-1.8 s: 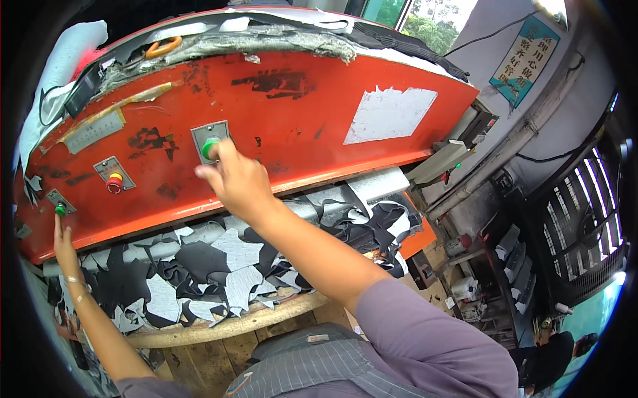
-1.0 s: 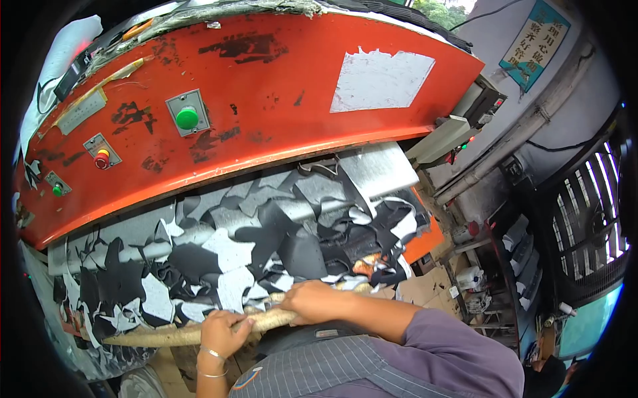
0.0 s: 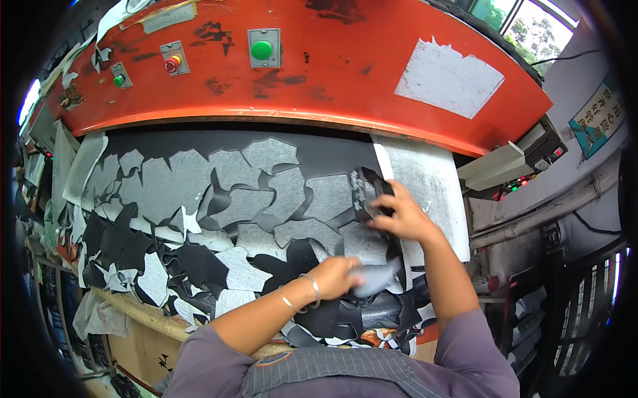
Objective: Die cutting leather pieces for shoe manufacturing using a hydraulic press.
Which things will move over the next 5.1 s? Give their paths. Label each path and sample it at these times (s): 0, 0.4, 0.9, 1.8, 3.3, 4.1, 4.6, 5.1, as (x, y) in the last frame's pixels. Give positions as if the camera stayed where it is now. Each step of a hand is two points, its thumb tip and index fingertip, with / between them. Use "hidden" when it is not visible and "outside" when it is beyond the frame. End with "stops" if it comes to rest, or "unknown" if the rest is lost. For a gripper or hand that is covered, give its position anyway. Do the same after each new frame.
metal cutting die: (369, 194) (330, 151) (336, 150) (344, 162) (342, 149) (350, 147) hidden hidden
sliding press table with wooden edge: (259, 237) (259, 237) (259, 237) (259, 237) (259, 237) (259, 237) (259, 237) (245, 230)
single cut leather piece: (375, 279) (318, 311) (318, 311) (318, 311) hidden hidden hidden hidden
left hand: (360, 282)/(361, 264) (313, 197)/(307, 179) (310, 177)/(309, 157) (319, 186)/(318, 171) (313, 171)/(311, 139) (319, 171)/(317, 140) (121, 111)/(100, 113) (225, 325)/(223, 324)
right hand: (372, 227)/(373, 206) (338, 172)/(336, 150) (359, 177)/(367, 146) (377, 174)/(373, 164) (355, 181)/(373, 154) (364, 176)/(380, 153) (260, 102)/(288, 89) (280, 351)/(274, 328)

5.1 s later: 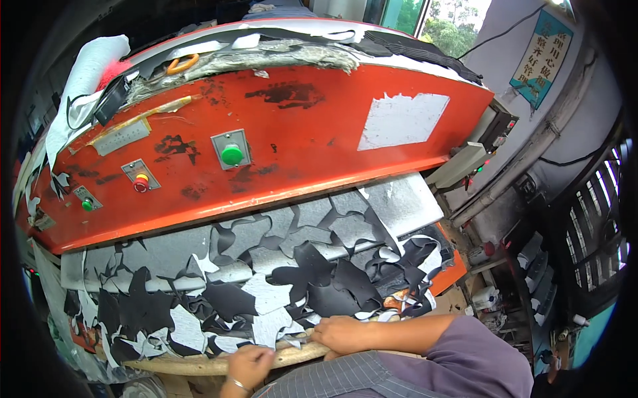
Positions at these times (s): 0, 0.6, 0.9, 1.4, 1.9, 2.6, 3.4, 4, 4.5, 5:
metal cutting die: hidden (318, 175) (319, 166) (345, 198) (348, 220) (303, 188) (288, 175) (284, 170) (281, 172) (292, 185)
sliding press table with wooden edge: (254, 269) (262, 272) (277, 268) stops
single cut leather piece: hidden hidden hidden hidden (354, 237) (345, 295) (328, 280) stops
left hand: (271, 354)/(268, 355) (269, 356)/(263, 359) (310, 270)/(308, 269) (346, 208)/(335, 186) (361, 245)/(354, 247) (337, 302)/(332, 299) (281, 210)/(262, 189) (262, 185)/(254, 162) (254, 191)/(252, 165) (256, 185)/(245, 162)
right hand: (328, 358)/(314, 340) (317, 258)/(321, 237) (315, 175)/(329, 158) (347, 197)/(354, 208) (325, 202)/(333, 198) (298, 196)/(306, 172) (300, 204)/(305, 183) (292, 199)/(298, 182) (293, 202)/(293, 186) (287, 180)/(283, 180)

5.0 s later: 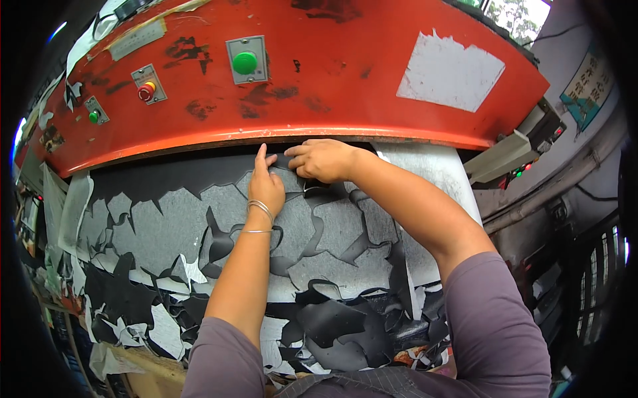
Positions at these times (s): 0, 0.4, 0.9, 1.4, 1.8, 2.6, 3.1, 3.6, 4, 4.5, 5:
metal cutting die: (314, 184) (338, 181) (327, 176) (326, 170) (325, 165) (298, 162) (329, 170) (322, 191) (317, 183) (313, 176) (310, 170)
sliding press table with wooden edge: (279, 284) (279, 284) (279, 284) (279, 284) (279, 284) (279, 284) (279, 284) (279, 284) (279, 284) (262, 266) (255, 277)
left hand: (270, 173)/(262, 143) (282, 179)/(278, 154) (295, 201)/(294, 170) (304, 207)/(305, 196) (297, 203)/(300, 190) (267, 203)/(263, 191) (311, 204)/(310, 183) (117, 147)/(95, 150) (190, 294)/(190, 294) (266, 363)/(263, 363) (264, 374)/(259, 379)
right hand: (309, 176)/(304, 174) (336, 166)/(344, 163) (334, 214)/(356, 169) (339, 200)/(347, 158) (338, 198)/(349, 153) (313, 195)/(317, 155) (350, 200)/(354, 162) (277, 136)/(304, 101) (288, 290)/(299, 268) (278, 284)/(287, 270) (316, 187)/(320, 180)

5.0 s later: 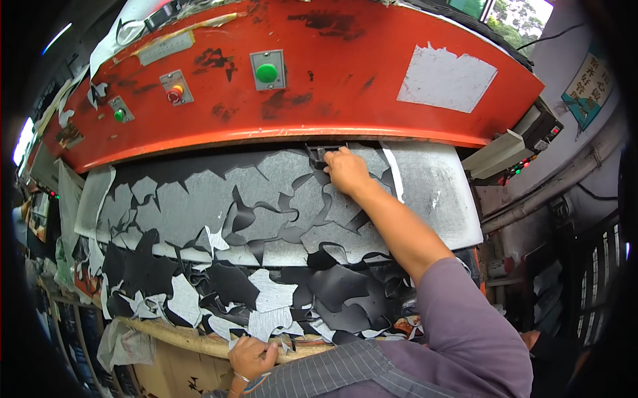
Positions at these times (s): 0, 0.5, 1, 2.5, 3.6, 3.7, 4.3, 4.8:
metal cutting die: (321, 155) (321, 204) (372, 275) (405, 222) stops
sliding press table with wooden edge: (269, 254) (269, 232) stops
bunch of star-shaped leather pieces: (234, 284) (234, 284) (234, 284) (245, 258) (259, 277) (263, 282) (164, 247) (158, 255)
stack of rounded black leather pieces: (344, 294) (344, 294) hidden (339, 284) (362, 299) (362, 300) (273, 285) (289, 288)
left hand: (273, 346)/(267, 350) (281, 332)/(267, 315) (391, 309)/(353, 263) (239, 268)/(229, 261) (251, 278)/(237, 267) (255, 280)/(241, 271) (164, 254)/(154, 240) (157, 257)/(154, 255)
right hand: (326, 171)/(330, 164) (337, 225)/(342, 218) (388, 299)/(386, 292) (335, 290)/(356, 252) (360, 287)/(366, 277) (364, 293)/(377, 279) (273, 275)/(285, 269) (298, 287)/(312, 267)

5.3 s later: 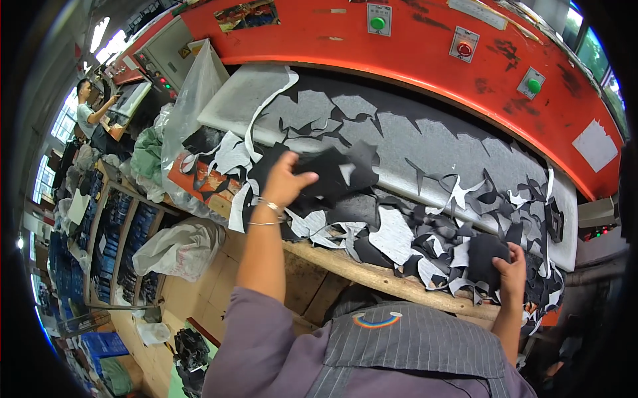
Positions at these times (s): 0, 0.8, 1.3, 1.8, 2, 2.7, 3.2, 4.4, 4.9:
bunch of star-shaped leather pieces: (314, 174) (234, 136) (230, 148) (153, 108) (186, 117) (253, 79) (264, 129) (331, 187) outside
stack of rounded black leather pieces: (486, 259) (504, 255) (358, 184) (414, 154) (378, 232) (380, 240) (407, 200) hidden hidden
left hand: (315, 176)/(301, 157) (223, 136)/(215, 126) (218, 155)/(205, 150) (154, 114)/(158, 110) (168, 124)/(165, 119) (234, 78)/(240, 80) (251, 129)/(237, 130) (324, 211)/(302, 183) outside
right hand: (494, 262)/(504, 243) (506, 265)/(511, 240) (362, 185)/(361, 163) (422, 160)/(419, 152) (385, 232)/(393, 215) (391, 239)/(399, 232) (408, 204)/(414, 179) (368, 153)/(346, 116) (501, 138)/(487, 116)

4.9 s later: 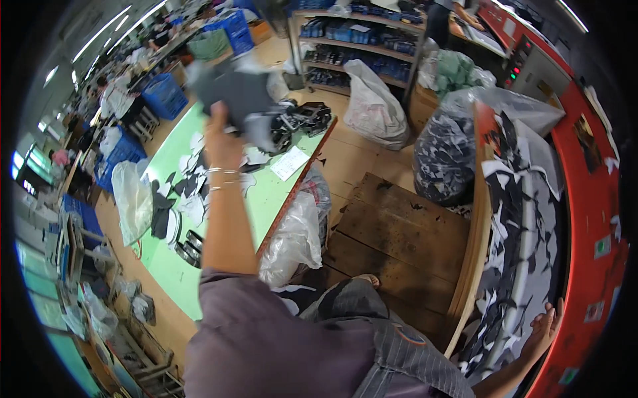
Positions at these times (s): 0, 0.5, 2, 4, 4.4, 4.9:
metal cutting die: outside outside outside hidden hidden (326, 354)
black leather sheet: (541, 252) (541, 252) (541, 252) (541, 252) (541, 252) (463, 329)
tangle of leather offcuts: (506, 319) (506, 319) (486, 348) (498, 335) (514, 325) (358, 376)
left hand: (230, 120)/(221, 99) (375, 176)/(379, 160) (529, 186)/(527, 184) (538, 229)/(537, 217) (522, 339)/(523, 332) (493, 279)/(502, 283)
right hand: (554, 308)/(560, 296) (467, 289)/(479, 285) (482, 359)/(476, 363) (490, 361)/(488, 364) (507, 308)/(507, 312) (320, 374)/(314, 377)

